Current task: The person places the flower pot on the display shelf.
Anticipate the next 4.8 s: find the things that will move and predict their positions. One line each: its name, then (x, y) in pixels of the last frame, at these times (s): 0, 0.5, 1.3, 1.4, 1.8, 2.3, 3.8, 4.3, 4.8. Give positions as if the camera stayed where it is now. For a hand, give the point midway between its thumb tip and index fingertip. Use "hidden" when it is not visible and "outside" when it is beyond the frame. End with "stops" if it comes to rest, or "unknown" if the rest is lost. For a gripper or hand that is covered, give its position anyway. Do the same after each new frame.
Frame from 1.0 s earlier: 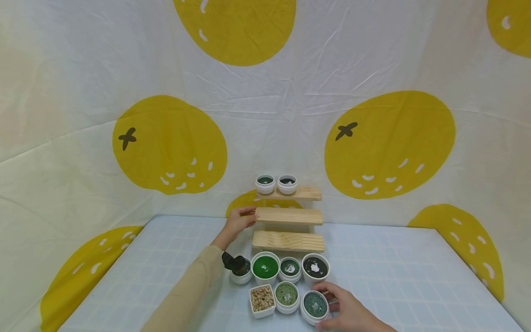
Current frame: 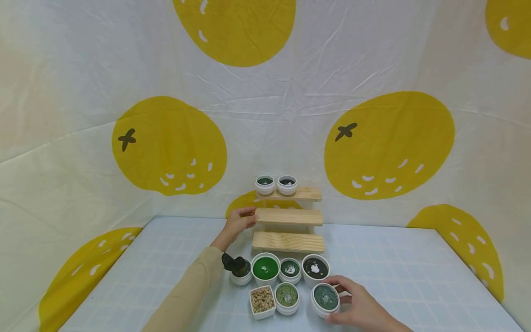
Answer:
round white pot with teal filling: (325, 300) (331, 276) (326, 234) (325, 229) (318, 216) (316, 199) (311, 185) stops
right hand: (324, 301) (330, 278) (326, 234) (324, 230) (318, 216) (316, 199) (313, 185) stops

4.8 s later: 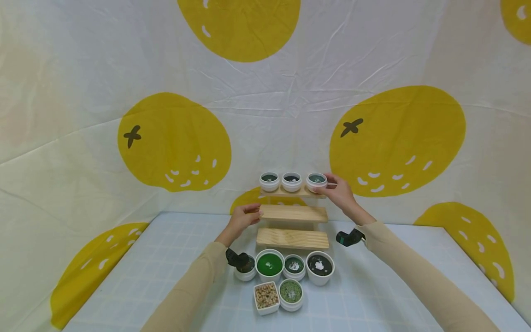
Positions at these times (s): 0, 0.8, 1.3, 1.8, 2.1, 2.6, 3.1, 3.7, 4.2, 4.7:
right hand: (319, 182) (329, 194) (329, 215) (332, 243) (335, 259) (333, 270) (325, 272) (321, 270) (319, 270) (321, 266)

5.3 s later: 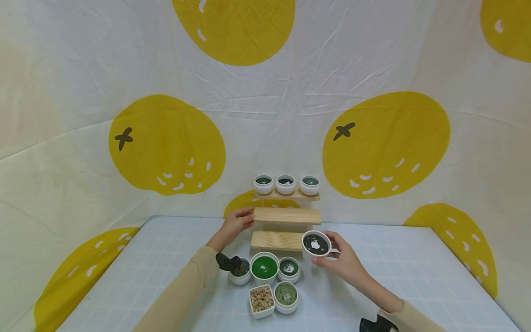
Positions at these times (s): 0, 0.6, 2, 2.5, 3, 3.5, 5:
tall white pot with black filling: (316, 248) (300, 233) (273, 208) (270, 207) (267, 207) stops
right hand: (316, 247) (300, 231) (273, 207) (269, 205) (269, 205) (268, 207) (275, 218)

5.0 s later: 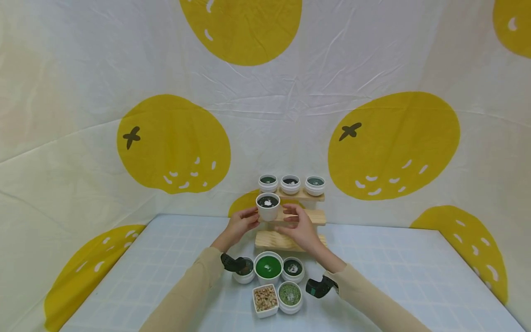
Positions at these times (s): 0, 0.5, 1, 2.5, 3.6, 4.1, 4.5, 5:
right hand: (279, 218) (286, 235) (289, 258) (299, 295) (290, 299) (288, 300) stops

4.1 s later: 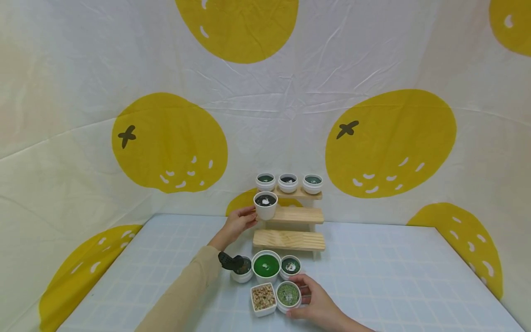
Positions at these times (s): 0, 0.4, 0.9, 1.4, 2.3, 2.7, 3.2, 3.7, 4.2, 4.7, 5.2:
round white pot with light green filling: (288, 297) (288, 297) (289, 298) (291, 299) (300, 280) (303, 268) (303, 249) (300, 233) (298, 224) (295, 216) (292, 213)
right hand: (286, 298) (287, 300) (288, 302) (289, 301) (298, 283) (301, 271) (301, 251) (299, 235) (297, 225) (293, 216) (290, 213)

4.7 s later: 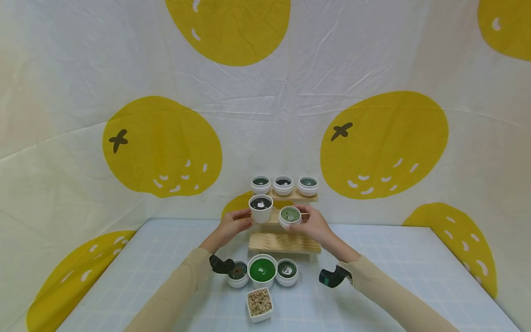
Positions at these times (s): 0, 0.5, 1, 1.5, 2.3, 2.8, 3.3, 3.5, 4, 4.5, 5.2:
right hand: (289, 219) (286, 216) (286, 213) (287, 211) (289, 210) (293, 217) (296, 232) (298, 238) (301, 256) (298, 272) (287, 288)

